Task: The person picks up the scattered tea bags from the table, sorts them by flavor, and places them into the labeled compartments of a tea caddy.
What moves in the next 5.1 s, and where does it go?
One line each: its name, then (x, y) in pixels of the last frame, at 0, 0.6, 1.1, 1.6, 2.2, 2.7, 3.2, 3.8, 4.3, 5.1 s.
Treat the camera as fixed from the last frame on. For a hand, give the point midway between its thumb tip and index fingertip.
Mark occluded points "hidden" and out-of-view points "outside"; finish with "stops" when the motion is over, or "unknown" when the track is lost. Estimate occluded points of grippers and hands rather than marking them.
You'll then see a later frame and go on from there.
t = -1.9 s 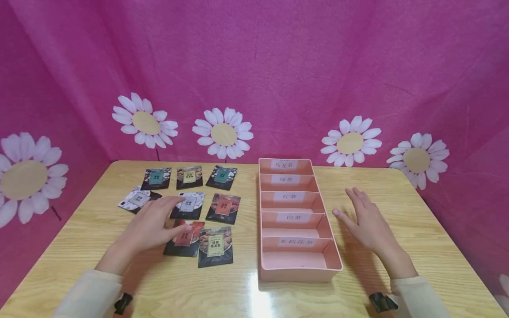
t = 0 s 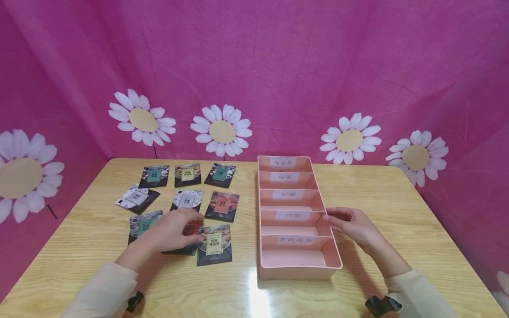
black tea bag with yellow label: (214, 244) (214, 244) (214, 244) (215, 244) (215, 245) (218, 243) (219, 240) (220, 233) (224, 220) (232, 206)
left hand: (210, 226) (214, 228) (215, 230) (216, 231) (215, 229) (217, 227) (218, 221) (219, 213) (222, 203) (230, 190)

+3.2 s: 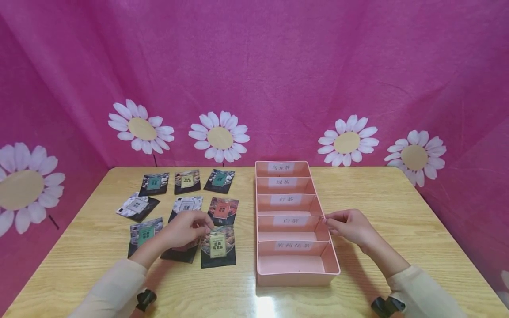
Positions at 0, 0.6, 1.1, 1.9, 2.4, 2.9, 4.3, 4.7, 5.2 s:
black tea bag with yellow label: (218, 246) (219, 238) (222, 225) (230, 211) (241, 197) (253, 179) (271, 156) (273, 159) (277, 166)
left hand: (217, 226) (217, 219) (221, 208) (228, 195) (238, 181) (250, 163) (266, 142) (270, 145) (274, 152)

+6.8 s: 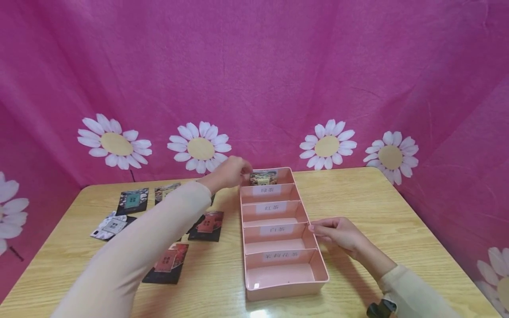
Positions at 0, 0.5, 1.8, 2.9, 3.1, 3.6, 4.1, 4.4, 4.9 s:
black tea bag with red label: (208, 225) (208, 225) (208, 225) (210, 229) (210, 233) (212, 238) (213, 240) (210, 248) (210, 247)
left hand: (252, 174) (233, 185) (209, 214) (210, 217) (210, 218) (212, 220) (211, 221) (209, 228) (209, 228)

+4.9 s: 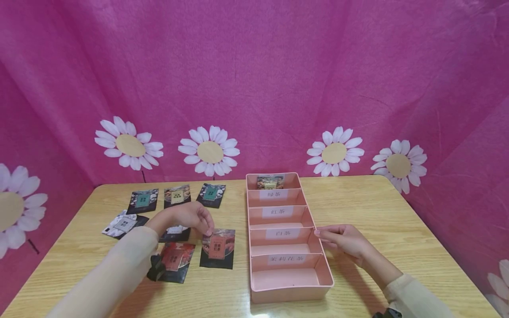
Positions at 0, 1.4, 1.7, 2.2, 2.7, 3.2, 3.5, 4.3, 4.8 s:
black tea bag with red label: (217, 247) (220, 230) (220, 232) (220, 228) (221, 222) (223, 215) (224, 210) (236, 200) (244, 202)
left hand: (216, 229) (221, 214) (221, 216) (220, 213) (219, 208) (220, 202) (222, 197) (231, 187) (240, 187)

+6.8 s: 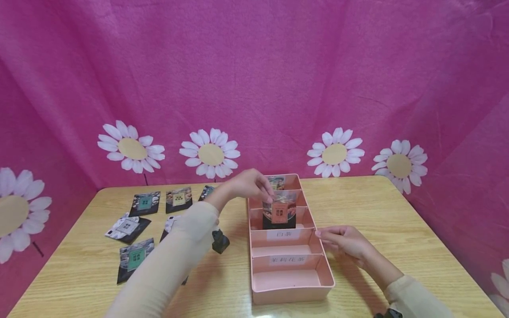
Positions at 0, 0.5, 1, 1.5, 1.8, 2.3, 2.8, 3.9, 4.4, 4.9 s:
black tea bag with red label: (185, 281) (185, 281) (185, 281) (185, 281) (185, 281) (185, 281) (185, 281) (176, 267) (196, 265) (204, 265)
left hand: (274, 198) (273, 208) (273, 212) (272, 209) (268, 203) (241, 208) (217, 223) (188, 255) (206, 255) (212, 252)

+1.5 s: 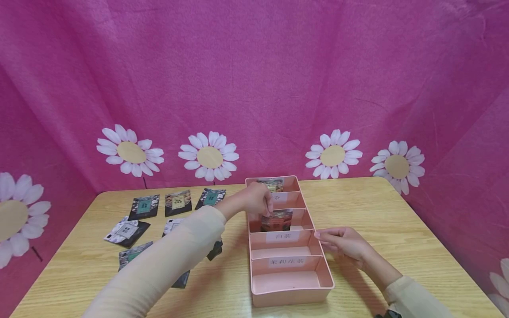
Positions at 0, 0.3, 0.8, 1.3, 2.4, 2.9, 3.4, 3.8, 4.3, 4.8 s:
black tea bag with red label: (181, 280) (181, 280) (181, 280) (181, 280) (175, 268) (195, 267) (202, 266) (204, 265) stops
left hand: (271, 211) (267, 205) (240, 211) (216, 225) (187, 258) (205, 258) (212, 254) (208, 253) (206, 251) (206, 248)

